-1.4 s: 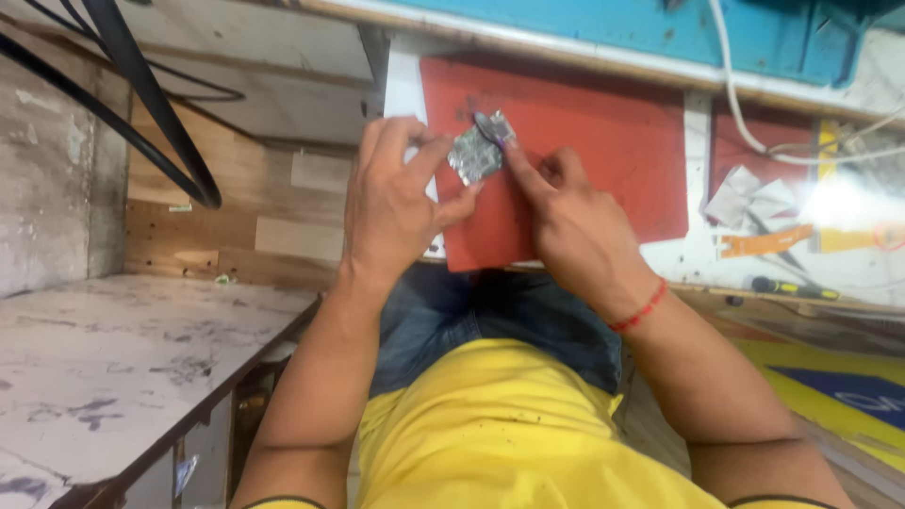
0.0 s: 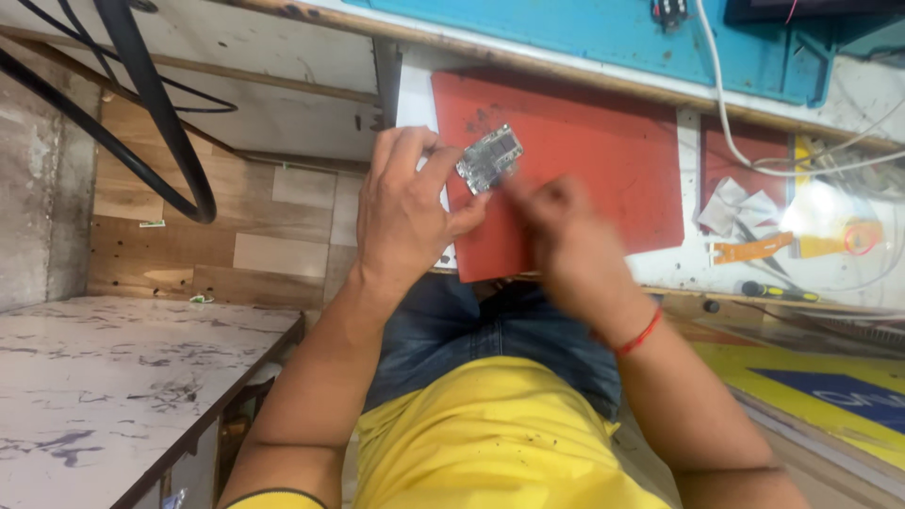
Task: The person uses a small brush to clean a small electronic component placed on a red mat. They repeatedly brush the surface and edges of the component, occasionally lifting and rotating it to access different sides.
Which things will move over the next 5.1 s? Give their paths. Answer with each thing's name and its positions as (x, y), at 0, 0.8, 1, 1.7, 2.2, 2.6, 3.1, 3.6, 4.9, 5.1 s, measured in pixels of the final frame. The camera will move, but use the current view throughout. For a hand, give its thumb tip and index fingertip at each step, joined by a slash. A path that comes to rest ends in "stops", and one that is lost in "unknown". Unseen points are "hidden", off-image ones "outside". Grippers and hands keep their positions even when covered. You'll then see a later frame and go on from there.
small green and silver circuit board: (488, 158) (498, 133) (498, 133) (498, 133) (498, 133) (498, 133) (493, 136) (502, 156) (505, 148) (506, 143)
purple toothbrush: (506, 181) (495, 179) (542, 152) (581, 95) (586, 111) (555, 127) (520, 147) (497, 185) (511, 183) (507, 177)
left hand: (480, 196)/(460, 153) (424, 216)/(422, 193) (468, 167)/(467, 143) (511, 166)/(509, 136) (455, 214)/(452, 187) (354, 200)/(348, 187) (497, 163)/(472, 104) (488, 181)/(458, 127) (490, 182)/(466, 135) (489, 187)/(466, 139)
right hand: (543, 216)/(513, 165) (546, 208)/(512, 169) (582, 194)/(549, 145) (608, 161)/(591, 109) (619, 174)/(595, 111) (598, 184)/(568, 125) (561, 199)/(524, 149) (563, 216)/(518, 157) (575, 220)/(527, 167) (570, 222)/(531, 169)

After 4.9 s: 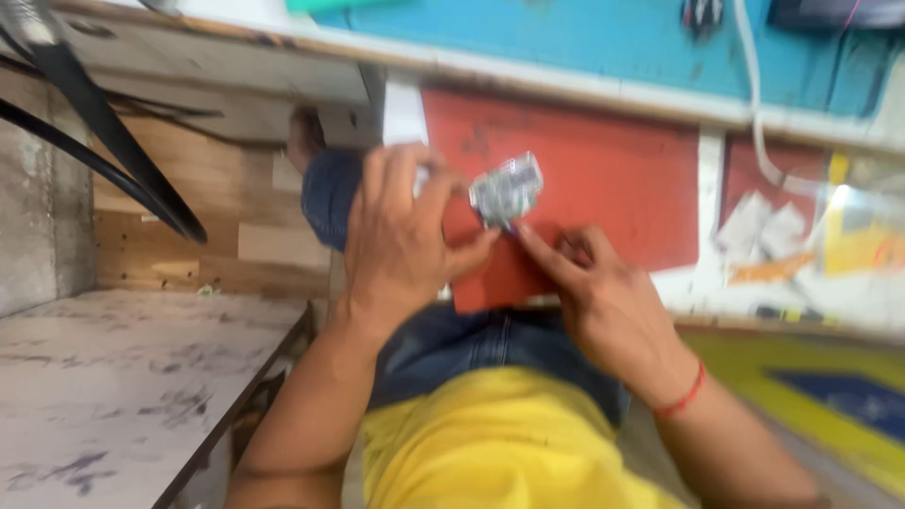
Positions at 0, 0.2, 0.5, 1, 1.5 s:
purple toothbrush: (512, 228) (508, 219) (518, 216) (531, 190) (551, 182)
right hand: (579, 268)/(529, 213) (574, 268)/(533, 214) (567, 264)/(529, 210) (570, 262)/(529, 205) (585, 256)/(552, 196)

